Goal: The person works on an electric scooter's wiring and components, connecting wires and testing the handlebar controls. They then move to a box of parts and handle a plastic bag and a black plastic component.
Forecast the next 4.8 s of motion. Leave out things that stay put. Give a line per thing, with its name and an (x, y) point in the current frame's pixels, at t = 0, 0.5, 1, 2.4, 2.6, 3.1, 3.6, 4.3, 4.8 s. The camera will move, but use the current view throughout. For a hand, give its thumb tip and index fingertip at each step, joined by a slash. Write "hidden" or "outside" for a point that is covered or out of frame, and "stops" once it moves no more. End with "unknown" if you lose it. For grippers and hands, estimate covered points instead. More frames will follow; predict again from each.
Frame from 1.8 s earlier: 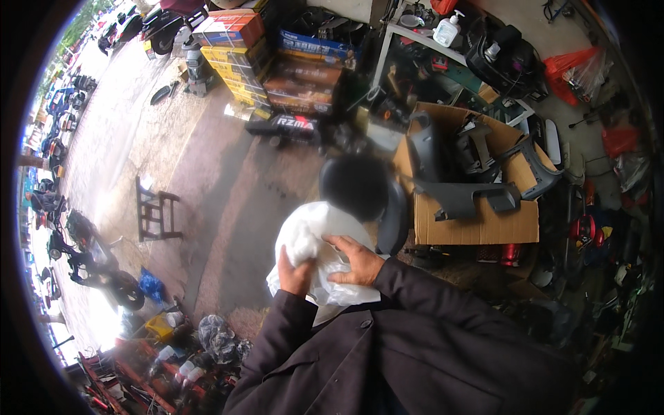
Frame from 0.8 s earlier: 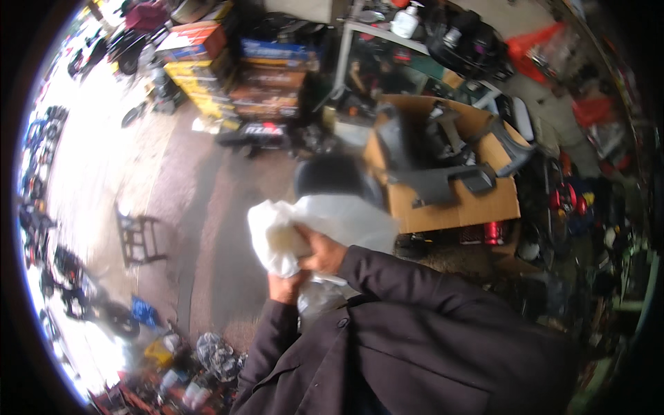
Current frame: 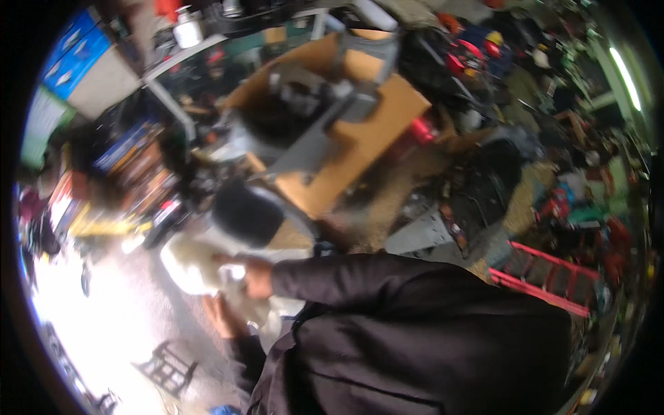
white plastic bag: (220, 275) (251, 218) (197, 135) (193, 162) stops
left hand: (216, 295)/(207, 284) (242, 320)/(231, 316) (256, 333)/(247, 335) (245, 337)/(238, 334) (246, 333)/(238, 330) (248, 333)/(244, 329) stops
right hand: (223, 283)/(220, 269) (233, 233)/(217, 205) (228, 192)/(224, 177) (278, 235)/(279, 227) (283, 233)/(283, 226) (285, 239)/(285, 231) stops

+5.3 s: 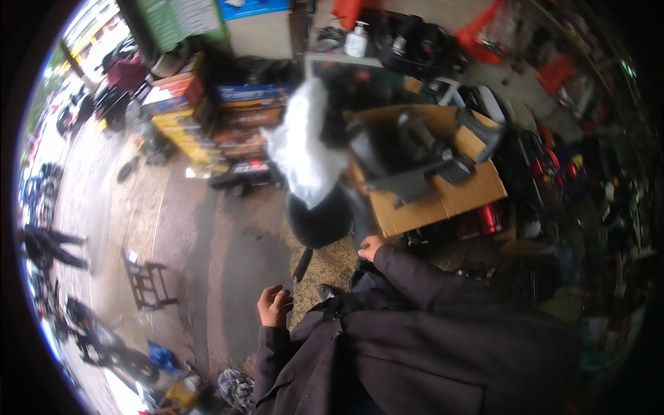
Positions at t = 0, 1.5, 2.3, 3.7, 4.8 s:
black and gray forked plastic fairing: (420, 137) (420, 137) (423, 136) (468, 111) (320, 221)
left hand: (281, 290)/(281, 285) (344, 226)/(338, 228) (342, 230)/(337, 234) (341, 235)/(336, 236) (274, 221)/(305, 215)
right hand: (357, 253)/(361, 246) (421, 188)/(421, 190) (431, 146)/(443, 144) (479, 114)/(477, 115) (375, 239)/(373, 227)

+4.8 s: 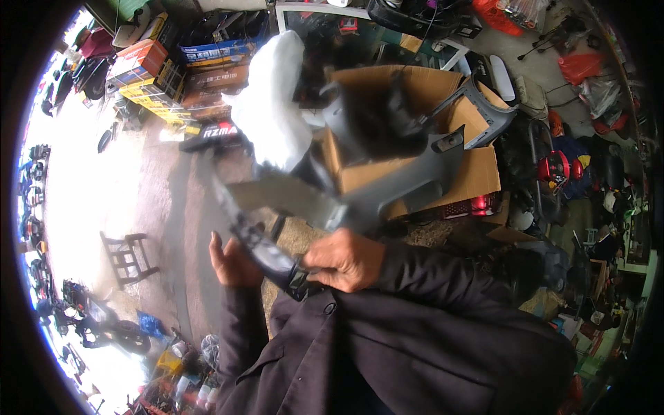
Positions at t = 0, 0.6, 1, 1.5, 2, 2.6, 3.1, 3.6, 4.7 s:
black and gray forked plastic fairing: (265, 228) (205, 282) (211, 302) (199, 273) (206, 226) (192, 222) (198, 229) (206, 240) (240, 230)
long curved gray side panel: (394, 189) (375, 208) (375, 223) (359, 231) (322, 215) (313, 174) (294, 143) (271, 141) (216, 146)
left hand: (210, 233)/(247, 221) (174, 299)/(183, 285) (183, 315)/(179, 310) (172, 275)/(176, 267) (183, 190)/(186, 184) (179, 190)/(184, 177) (168, 218)/(172, 203) (167, 237)/(171, 219) (201, 204)/(199, 201)
right hand: (312, 281)/(308, 270) (384, 201)/(376, 178) (386, 205)/(383, 195) (380, 218)/(381, 210) (372, 211)/(367, 202) (370, 211)/(372, 194) (346, 203)/(350, 192) (321, 194)/(329, 192) (289, 136)/(286, 134)

